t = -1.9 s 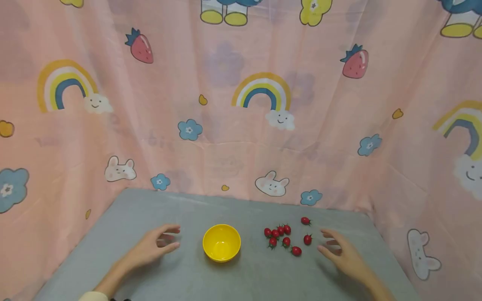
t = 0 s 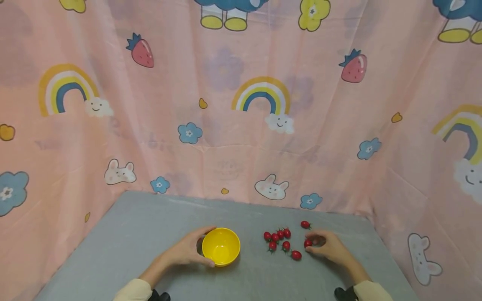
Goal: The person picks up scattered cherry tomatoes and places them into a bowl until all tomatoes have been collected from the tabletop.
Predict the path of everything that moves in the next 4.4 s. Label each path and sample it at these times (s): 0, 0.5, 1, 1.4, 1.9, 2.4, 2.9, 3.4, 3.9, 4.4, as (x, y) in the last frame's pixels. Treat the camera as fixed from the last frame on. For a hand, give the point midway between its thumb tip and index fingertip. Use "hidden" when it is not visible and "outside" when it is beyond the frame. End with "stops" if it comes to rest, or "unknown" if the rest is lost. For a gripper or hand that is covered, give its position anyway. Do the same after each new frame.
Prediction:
red cherry tomato: (308, 243) (309, 242) (307, 236) (298, 231) (284, 227) (273, 227) (258, 227) (245, 230) (236, 239) (224, 247)
right hand: (310, 241) (311, 240) (310, 234) (302, 230) (288, 227) (278, 226) (262, 226) (250, 229) (243, 233) (255, 230)

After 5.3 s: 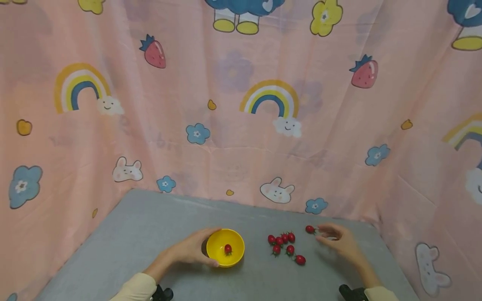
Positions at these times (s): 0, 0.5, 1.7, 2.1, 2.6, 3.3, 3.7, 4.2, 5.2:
red cherry tomato: (310, 229) (310, 229) (310, 229) (311, 229) (314, 226) (307, 228) (296, 229) (279, 230) (249, 236)
right hand: (322, 230) (322, 228) (314, 227) (315, 227) (317, 225) (311, 228) (301, 228) (284, 230) (254, 235)

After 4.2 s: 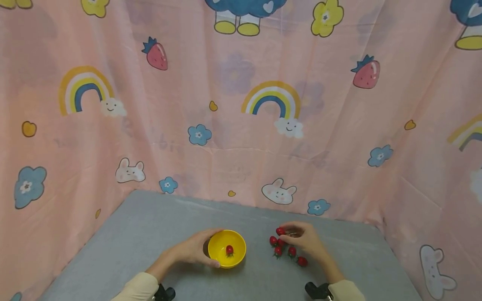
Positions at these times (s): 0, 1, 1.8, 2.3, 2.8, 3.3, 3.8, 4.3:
red cherry tomato: (281, 231) (250, 237) (225, 248) stops
right hand: (286, 231) (256, 236) (259, 235) (293, 239) (307, 251) (307, 256) stops

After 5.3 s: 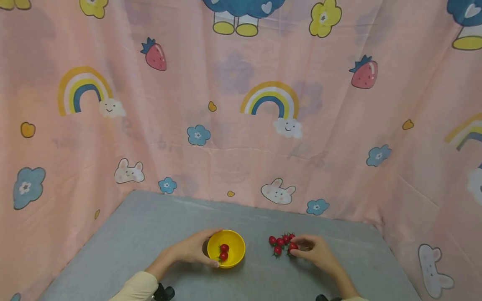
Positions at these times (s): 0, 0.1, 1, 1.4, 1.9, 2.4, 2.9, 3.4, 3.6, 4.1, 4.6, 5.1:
red cherry tomato: (293, 246) (291, 245) (268, 237) (255, 235) (228, 254) stops
red cherry tomato: (291, 251) (291, 251) (291, 251) (291, 251) (291, 251) (291, 251) (291, 251) (291, 251) (292, 250) (293, 250) (296, 249) (288, 241)
right hand: (296, 245) (295, 244) (272, 236) (259, 234) (249, 237) (268, 235) (296, 243) (297, 248) (296, 250) (297, 250) (300, 248) (293, 241)

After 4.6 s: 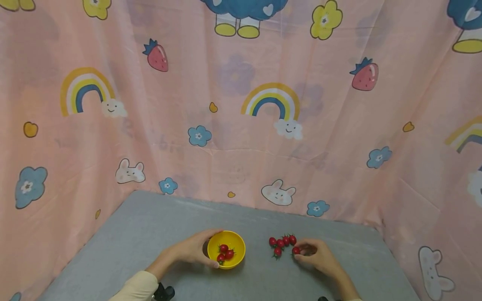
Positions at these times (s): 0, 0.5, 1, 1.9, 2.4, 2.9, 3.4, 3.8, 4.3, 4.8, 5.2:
red cherry tomato: (296, 250) (289, 242) (275, 238) (254, 236) (244, 237) (235, 251) stops
right hand: (300, 249) (294, 242) (280, 238) (260, 235) (250, 235) (249, 237) (263, 237) (278, 236) (297, 238) (304, 237) (300, 235)

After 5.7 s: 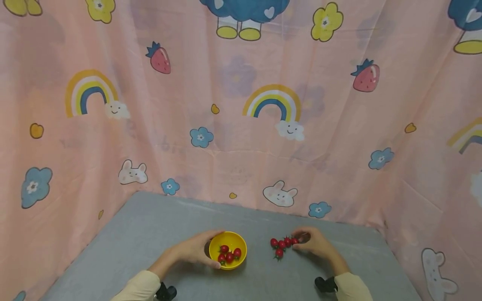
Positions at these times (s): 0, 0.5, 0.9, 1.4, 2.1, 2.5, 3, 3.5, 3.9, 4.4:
red cherry tomato: (294, 241) (297, 239) (300, 238) (299, 237) (282, 231) (271, 230) (257, 232) (246, 235) (241, 239) (239, 253)
right hand: (298, 239) (300, 237) (303, 236) (303, 235) (287, 229) (277, 228) (262, 230) (251, 233) (246, 236) (255, 234)

